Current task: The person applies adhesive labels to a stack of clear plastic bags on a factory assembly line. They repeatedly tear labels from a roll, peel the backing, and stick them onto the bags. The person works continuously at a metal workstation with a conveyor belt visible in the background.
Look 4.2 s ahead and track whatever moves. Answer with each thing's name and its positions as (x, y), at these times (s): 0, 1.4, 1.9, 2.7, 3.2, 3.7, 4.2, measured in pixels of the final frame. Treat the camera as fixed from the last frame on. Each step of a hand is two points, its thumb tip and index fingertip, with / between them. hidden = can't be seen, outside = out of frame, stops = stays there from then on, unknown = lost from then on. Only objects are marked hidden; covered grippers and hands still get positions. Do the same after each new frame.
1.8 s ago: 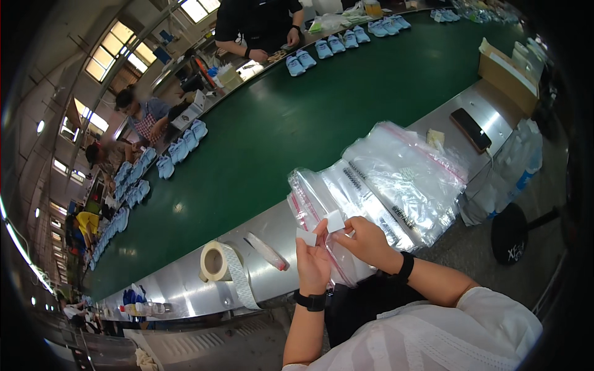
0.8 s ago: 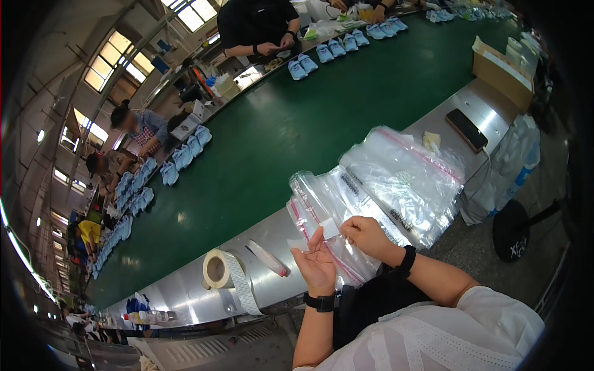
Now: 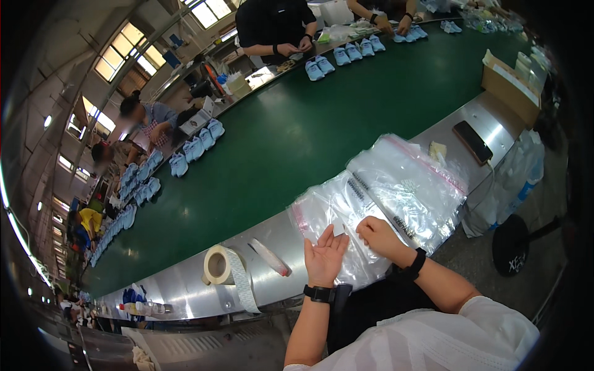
clear plastic bag with pink seal: (343, 227) (408, 184) stops
clear plastic bag with pink seal: hidden (355, 230) (349, 232) (344, 229) (339, 234) (344, 229) (340, 228)
small white label: (310, 238) (305, 278) (313, 273) (308, 238) (293, 246) (349, 228) hidden
left hand: (306, 235)/(334, 226) (295, 279)/(306, 271) (306, 272)/(313, 261) (297, 239)/(319, 231) (283, 249)/(294, 240) (341, 225)/(352, 219) (328, 231)/(349, 233)
right hand: (359, 227)/(358, 231) (409, 212)/(405, 193) (387, 246)/(379, 229) (341, 234)/(343, 234) (357, 226)/(357, 230) (368, 214)/(365, 218) (365, 278)/(357, 255)

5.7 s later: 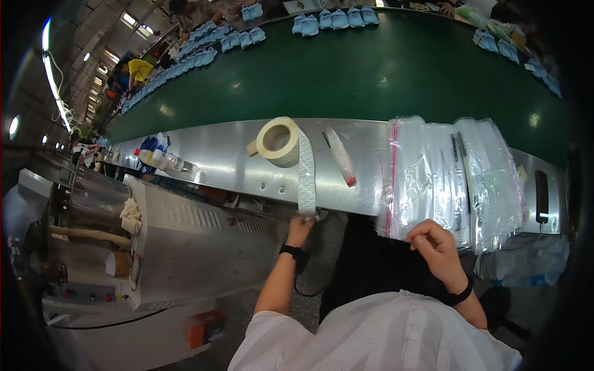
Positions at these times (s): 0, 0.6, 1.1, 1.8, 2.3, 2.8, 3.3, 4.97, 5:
label roll with trailing strip: (304, 162) (326, 167) (325, 155) (315, 155) stops
small white label: hidden hidden (344, 228) (390, 204) (375, 187) (397, 179) (402, 164) hidden hidden
left hand: (310, 220)/(306, 217) (349, 241)/(344, 232) (343, 235)/(343, 224) (383, 196)/(384, 182) (390, 188)/(387, 174) (395, 170)/(398, 171) (395, 163)/(413, 166) (439, 178)/(445, 180) (437, 175)/(443, 179)
right hand: (416, 236)/(410, 237) (359, 237)/(359, 238) (349, 229)/(349, 232) (398, 236)/(401, 234) (405, 228)/(403, 230) (419, 209)/(415, 208) (429, 181)/(424, 187) (452, 181)/(448, 172) (447, 190)/(444, 176)

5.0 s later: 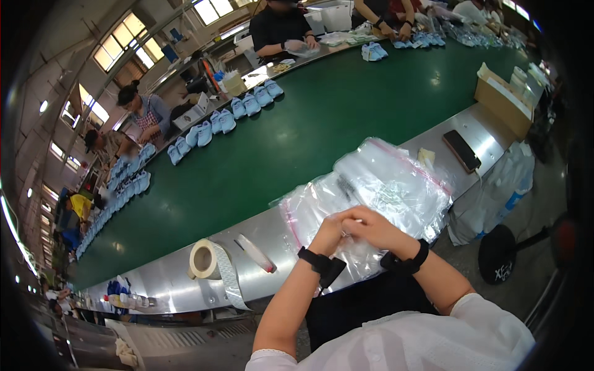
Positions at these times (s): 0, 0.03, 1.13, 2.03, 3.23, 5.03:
label roll with trailing strip: (224, 265) (224, 265) (222, 273) (224, 285) (220, 264) (220, 264)
clear plastic bag with pink seal: (332, 227) (330, 229) (389, 196) stops
clear plastic bag with pink seal: hidden hidden (318, 242) (318, 242) (329, 236) (325, 230)
small white label: hidden hidden hidden hidden (307, 260) (292, 249)
left hand: (346, 220)/(355, 217) (343, 219)/(353, 218) (264, 311)/(264, 311) (213, 288)/(218, 283) (299, 258)/(305, 252) (286, 246)/(313, 236)
right hand: (346, 224)/(343, 216) (346, 234)/(342, 222) (438, 198)/(436, 197) (326, 320)/(327, 317) (327, 309)/(331, 306) (329, 235)/(329, 239)

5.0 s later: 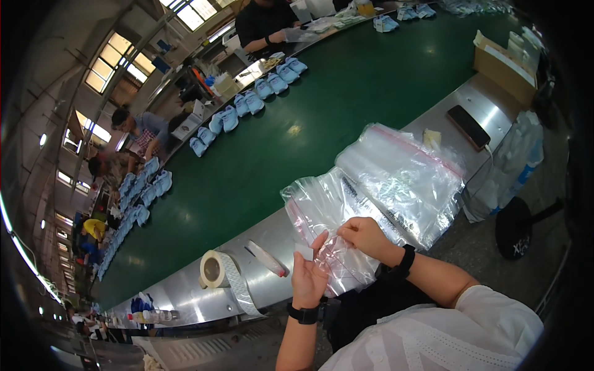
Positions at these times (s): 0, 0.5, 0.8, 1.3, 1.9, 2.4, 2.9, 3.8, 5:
label roll with trailing strip: (232, 275) (232, 275) (232, 275) (232, 275) (232, 275) (232, 275) (234, 281) (235, 282) (246, 271)
clear plastic bag with pink seal: (334, 229) (332, 230) (332, 232) (339, 229) (334, 230) (389, 170) (401, 182) stops
small white label: (303, 251) (308, 248) (292, 257) (334, 232) hidden hidden hidden hidden hidden
small white label: hidden hidden hidden hidden hidden hidden hidden (305, 313) (307, 256)
left hand: (296, 250)/(323, 236) (297, 247)/(325, 235) (283, 255)/(304, 243) (326, 228)/(340, 221) (323, 233)/(348, 232) (259, 319)/(267, 313) (284, 311)/(285, 307) (303, 317)/(300, 310) (323, 258)/(318, 249)
right hand: (340, 232)/(341, 236) (332, 236)/(337, 236) (348, 227)/(349, 228) (362, 216)/(362, 220) (367, 278)/(354, 257) (421, 181)/(414, 183) (432, 209)/(426, 206) (305, 312)/(306, 309) (378, 315)/(374, 309)

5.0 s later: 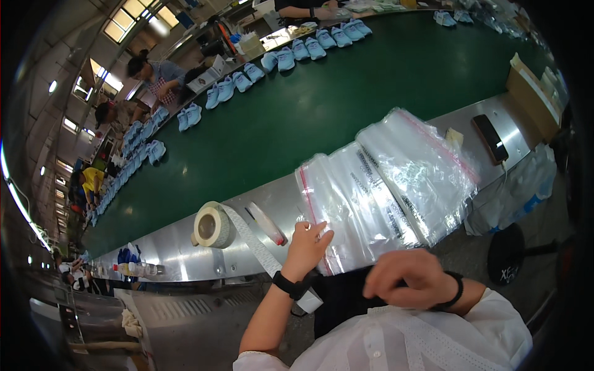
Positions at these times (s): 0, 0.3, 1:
small white label: (311, 227) (336, 228) (321, 215)
left hand: (327, 232)/(323, 223) (327, 224)/(326, 215) (309, 214)/(326, 208)

